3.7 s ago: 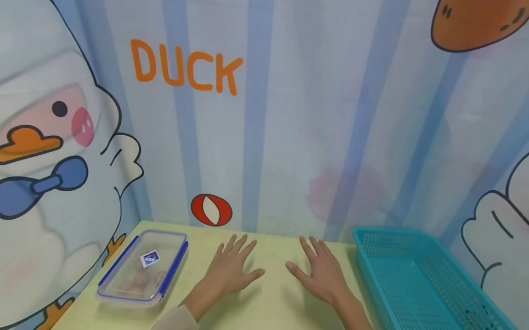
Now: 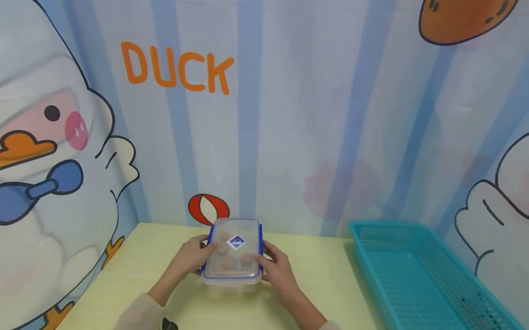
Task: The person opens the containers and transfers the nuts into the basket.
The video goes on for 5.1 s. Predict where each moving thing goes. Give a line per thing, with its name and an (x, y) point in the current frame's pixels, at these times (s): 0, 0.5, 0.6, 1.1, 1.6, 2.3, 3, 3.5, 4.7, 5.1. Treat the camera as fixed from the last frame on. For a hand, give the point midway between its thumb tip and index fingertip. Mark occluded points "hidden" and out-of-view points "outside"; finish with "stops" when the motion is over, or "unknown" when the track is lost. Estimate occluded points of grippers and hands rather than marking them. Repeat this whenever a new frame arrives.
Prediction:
clear plastic container with blue latches: (234, 258) (271, 267) (275, 269) (284, 271) stops
clear lid with blue rim: (234, 247) (271, 258) (275, 260) (284, 263) stops
left hand: (218, 235) (251, 243) (254, 244) (261, 244) stops
right hand: (259, 240) (292, 250) (295, 251) (306, 250) (302, 243) (299, 243) (300, 242) (301, 242) (301, 241) (295, 243)

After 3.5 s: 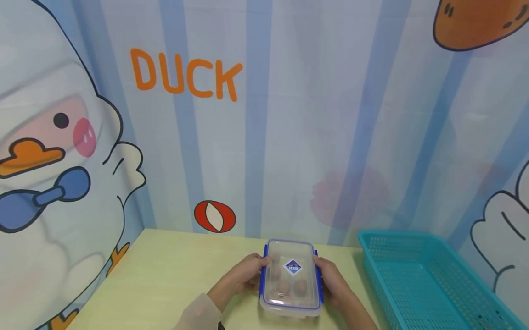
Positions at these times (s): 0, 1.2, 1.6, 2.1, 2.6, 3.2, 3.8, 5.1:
clear lid with blue rim: (292, 273) (292, 273) (291, 274) (291, 272) (290, 273) (290, 273) (291, 272) (256, 250)
left hand: (269, 254) (269, 253) (269, 254) (265, 254) (260, 245) (269, 260) (269, 261) (236, 237)
right hand: (308, 251) (309, 249) (303, 252) (302, 252) (304, 252) (311, 263) (310, 264) (281, 244)

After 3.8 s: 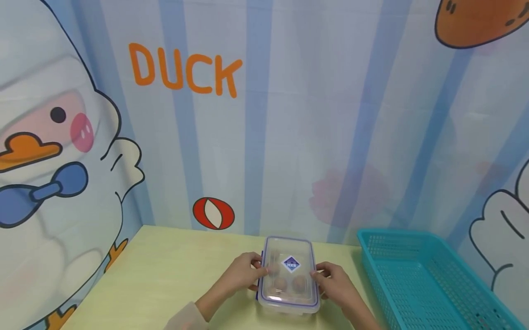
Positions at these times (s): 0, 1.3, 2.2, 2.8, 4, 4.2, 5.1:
clear lid with blue rim: (289, 270) (255, 247) (222, 228) (207, 255) (200, 276) stops
left hand: (267, 259) (234, 234) (200, 209) (189, 236) (185, 257) (185, 257) (186, 252)
right hand: (309, 262) (280, 242) (257, 226) (237, 250) (229, 269) (228, 273) (223, 268)

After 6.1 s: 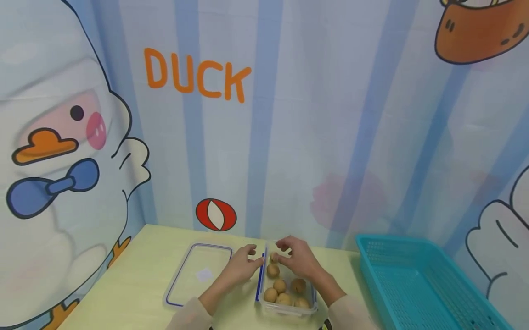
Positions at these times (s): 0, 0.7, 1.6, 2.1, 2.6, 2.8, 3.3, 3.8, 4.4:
small walnut: (274, 258) (274, 258) (274, 259) (276, 261) (278, 261) (279, 259) (280, 252) (299, 240) (360, 234)
right hand: (274, 243) (273, 247) (275, 253) (273, 253) (276, 254) (277, 252) (277, 246) (294, 236) (349, 229)

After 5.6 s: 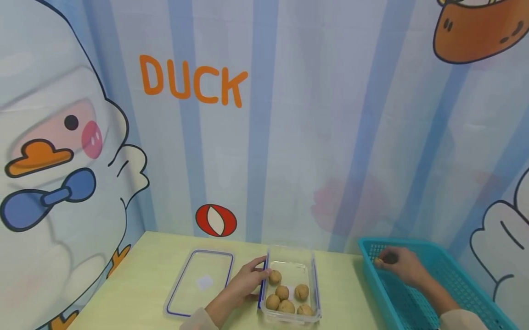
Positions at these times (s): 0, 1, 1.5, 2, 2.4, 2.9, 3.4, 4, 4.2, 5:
walnut: (274, 278) (274, 278) (274, 278) (275, 279) (275, 279) (275, 277) (276, 277) (289, 263) (306, 252) (374, 240)
right hand: (366, 254) (317, 236) (278, 258) (272, 268) (273, 269) (272, 268) (271, 269) (285, 255) (300, 246) (361, 233)

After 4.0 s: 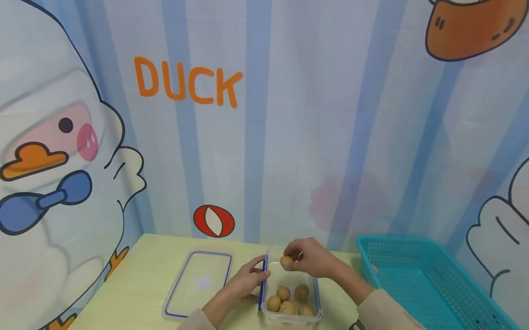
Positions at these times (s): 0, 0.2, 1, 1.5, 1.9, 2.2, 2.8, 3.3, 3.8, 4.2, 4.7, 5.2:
walnut: (287, 262) (303, 251) (371, 238) (386, 249) (389, 261) (388, 262) (377, 277) stops
right hand: (282, 254) (298, 246) (358, 231) (375, 240) (378, 251) (378, 253) (373, 245) (342, 230) (305, 231) (292, 239) (289, 250) (283, 264)

